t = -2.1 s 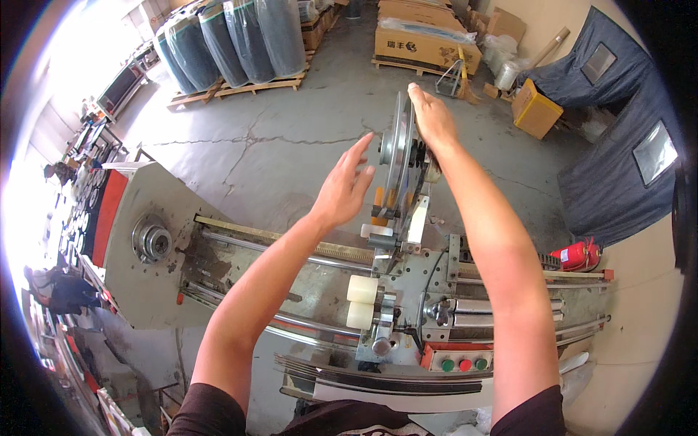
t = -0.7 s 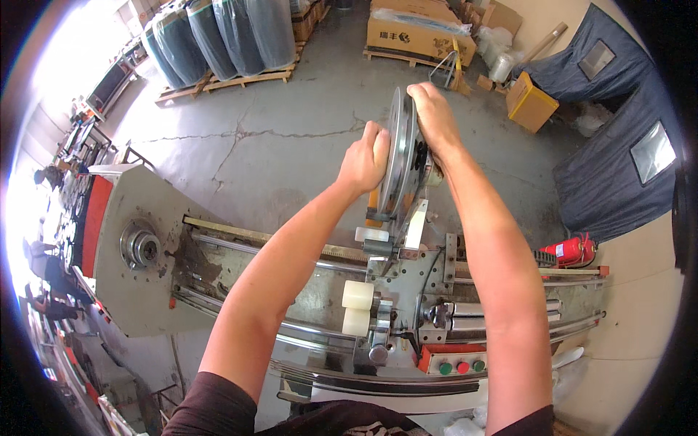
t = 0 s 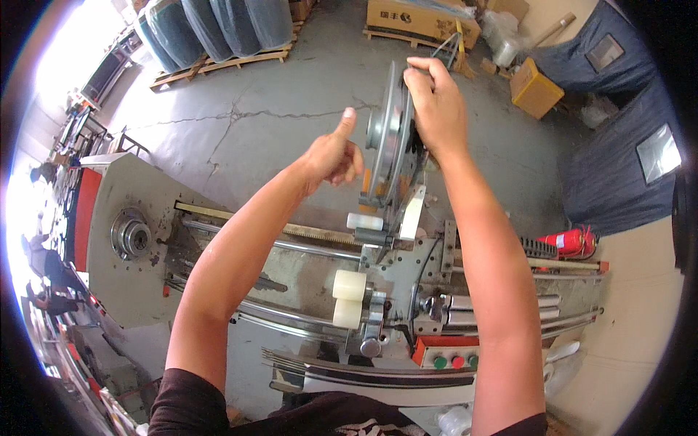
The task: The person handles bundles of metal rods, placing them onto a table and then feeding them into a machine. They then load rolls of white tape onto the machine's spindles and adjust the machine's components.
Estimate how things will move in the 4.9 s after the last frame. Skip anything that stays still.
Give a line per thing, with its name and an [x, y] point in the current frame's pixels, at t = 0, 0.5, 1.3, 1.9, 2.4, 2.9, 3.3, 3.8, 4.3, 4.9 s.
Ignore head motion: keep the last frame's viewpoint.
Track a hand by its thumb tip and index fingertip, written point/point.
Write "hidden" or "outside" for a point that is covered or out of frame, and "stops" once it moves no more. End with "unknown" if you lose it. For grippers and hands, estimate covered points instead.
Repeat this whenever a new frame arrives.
gray metal disc with holes: [383, 129] [384, 127] [380, 125] [325, 154] [264, 364] [302, 381] [304, 380] [301, 383] [296, 385] [298, 390]
narrow white tape roll: [394, 131] [394, 131] [394, 131] [394, 131] [394, 131] [400, 134] [411, 118] [377, 110] [239, 128] outside
left hand: [352, 108]/[357, 166] [370, 110]/[374, 121] [370, 110]/[369, 112] [314, 116]/[315, 124] [260, 365]/[247, 356] [312, 390]/[297, 377] [316, 388]/[300, 373] [299, 397]/[278, 382] [289, 395]/[269, 382] [306, 411]/[298, 397]
right hand: [411, 74]/[417, 65] [412, 73]/[415, 65] [412, 72]/[414, 63] [424, 61]/[418, 54] unknown

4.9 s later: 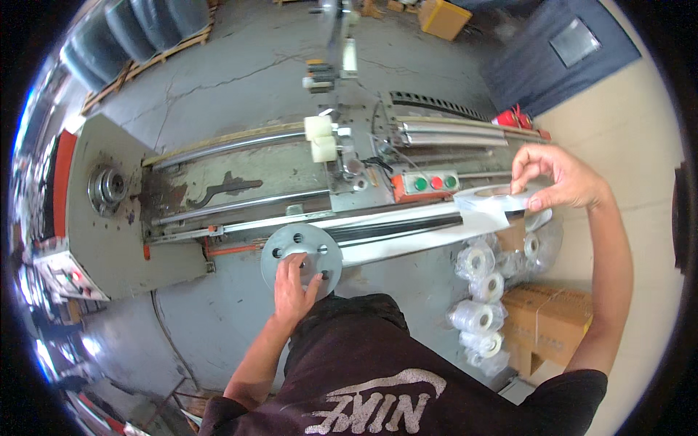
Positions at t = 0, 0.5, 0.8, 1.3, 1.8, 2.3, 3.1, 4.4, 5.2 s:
narrow white tape roll: [496, 197] [481, 347] [471, 379] [495, 382] [512, 373] [513, 377] [512, 377] [502, 377] [502, 385]
left hand: [318, 277]/[304, 257] [423, 326]/[426, 308] [477, 355]/[491, 345] [500, 362]/[510, 354] [524, 369]/[532, 364] [529, 361]/[531, 362] [521, 364]/[519, 367] [506, 378]/[506, 375] [488, 377]/[482, 372]
right hand: [530, 213]/[519, 180] [502, 363]/[501, 350] [486, 394]/[484, 387] [506, 400]/[502, 391] [520, 381]/[516, 382] [525, 385]/[522, 383] [527, 388]/[523, 381] [516, 394]/[512, 382] [511, 395]/[508, 389]

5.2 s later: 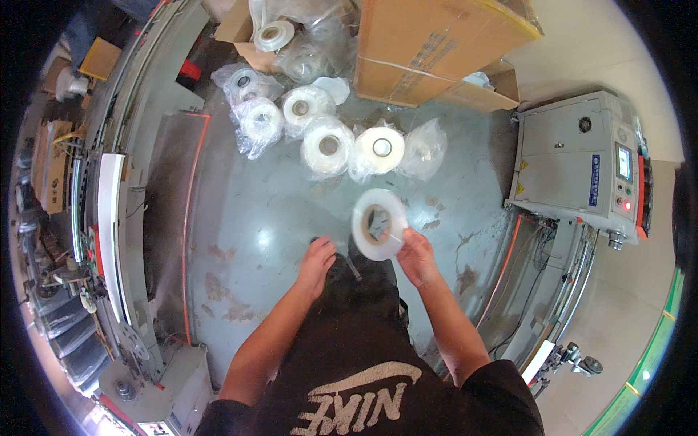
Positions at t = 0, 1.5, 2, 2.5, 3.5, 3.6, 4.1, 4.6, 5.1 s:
narrow white tape roll: [380, 223] [426, 165] hidden hidden hidden hidden hidden hidden hidden
left hand: [328, 245]/[327, 238] [341, 302]/[339, 305] [343, 309]/[342, 310] [333, 327]/[324, 327] [245, 359]/[247, 356] [235, 360]/[239, 358] [163, 352]/[163, 353] [142, 338]/[137, 342] [143, 337]/[136, 337]
right hand: [407, 231]/[391, 224] [414, 169]/[419, 165] [403, 164]/[404, 158] [395, 228]/[394, 220] [222, 279]/[222, 274] [205, 286]/[205, 281] [164, 302]/[166, 297] [210, 297]/[215, 292] [225, 307]/[231, 302]

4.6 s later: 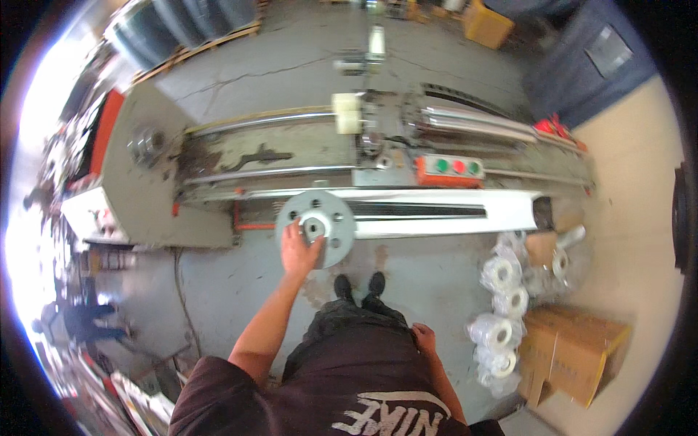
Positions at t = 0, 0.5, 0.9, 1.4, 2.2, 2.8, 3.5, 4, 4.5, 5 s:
gray metal disc with holes: [315, 228] [325, 231] [294, 261] outside outside outside hidden hidden hidden hidden
long thin black metal rod: hidden hidden hidden hidden hidden hidden [356, 204] [359, 122] [379, 125] [401, 135]
left hand: [319, 238]/[300, 220] [318, 237]/[306, 215] [312, 267]/[292, 246] [270, 403]/[252, 407] outside [252, 282]/[253, 276] [258, 208]/[259, 207] [287, 122]/[289, 124] [291, 129]/[294, 133] [314, 126]/[312, 131]
right hand: [413, 327]/[413, 325] [406, 341]/[405, 341] [413, 325]/[412, 323] [417, 266]/[418, 262] [349, 323]/[348, 320] [372, 229]/[372, 225] [397, 212]/[393, 206] [413, 126]/[408, 119] [414, 129]/[410, 119] [534, 148]/[537, 150]

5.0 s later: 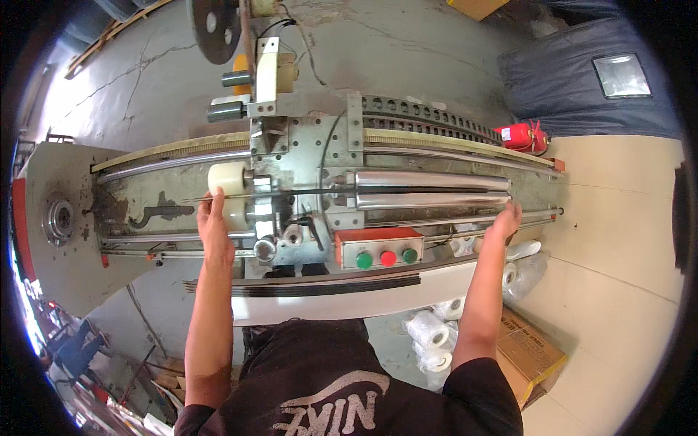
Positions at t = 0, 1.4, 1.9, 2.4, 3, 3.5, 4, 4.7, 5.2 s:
long thin black metal rod: [338, 191] [331, 186] [325, 179] [322, 180] [324, 184] [331, 179] [328, 190] [329, 197] [337, 191]
left hand: [218, 191]/[220, 187] [230, 191]/[222, 174] [224, 184]/[221, 170] [222, 183]/[218, 170] [217, 182]/[217, 170] [219, 178]/[216, 164] [216, 186]/[213, 173] [221, 197]/[219, 183] [226, 194]/[228, 181]
right hand: [510, 200]/[512, 199] [518, 193]/[508, 194] [510, 198]/[503, 207] [503, 201]/[496, 202] [498, 202]/[496, 205] [498, 200]/[496, 201] [504, 202]/[496, 206] [510, 198]/[504, 200] [518, 187]/[514, 196]

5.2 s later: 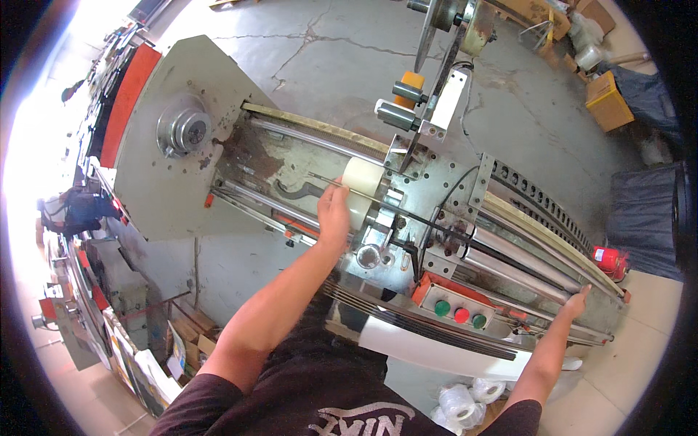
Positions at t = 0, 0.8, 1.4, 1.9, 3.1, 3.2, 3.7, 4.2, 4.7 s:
long thin black metal rod: [442, 229] [450, 225] [445, 219] [462, 277] hidden hidden hidden hidden hidden
left hand: [348, 187]/[352, 177] [336, 171]/[341, 172] [332, 167]/[332, 166] [370, 351]/[379, 344] [427, 432]/[431, 427] [428, 425]/[431, 419] [421, 415]/[422, 409] [419, 407]/[420, 401] [424, 411]/[426, 406]
right hand: [589, 286]/[580, 293] [446, 370]/[445, 366] [363, 382]/[363, 378] [329, 373]/[331, 372] [382, 419]/[377, 417] [405, 417]/[400, 415] [446, 386]/[443, 392] [445, 385]/[443, 391] [445, 395]/[444, 394]

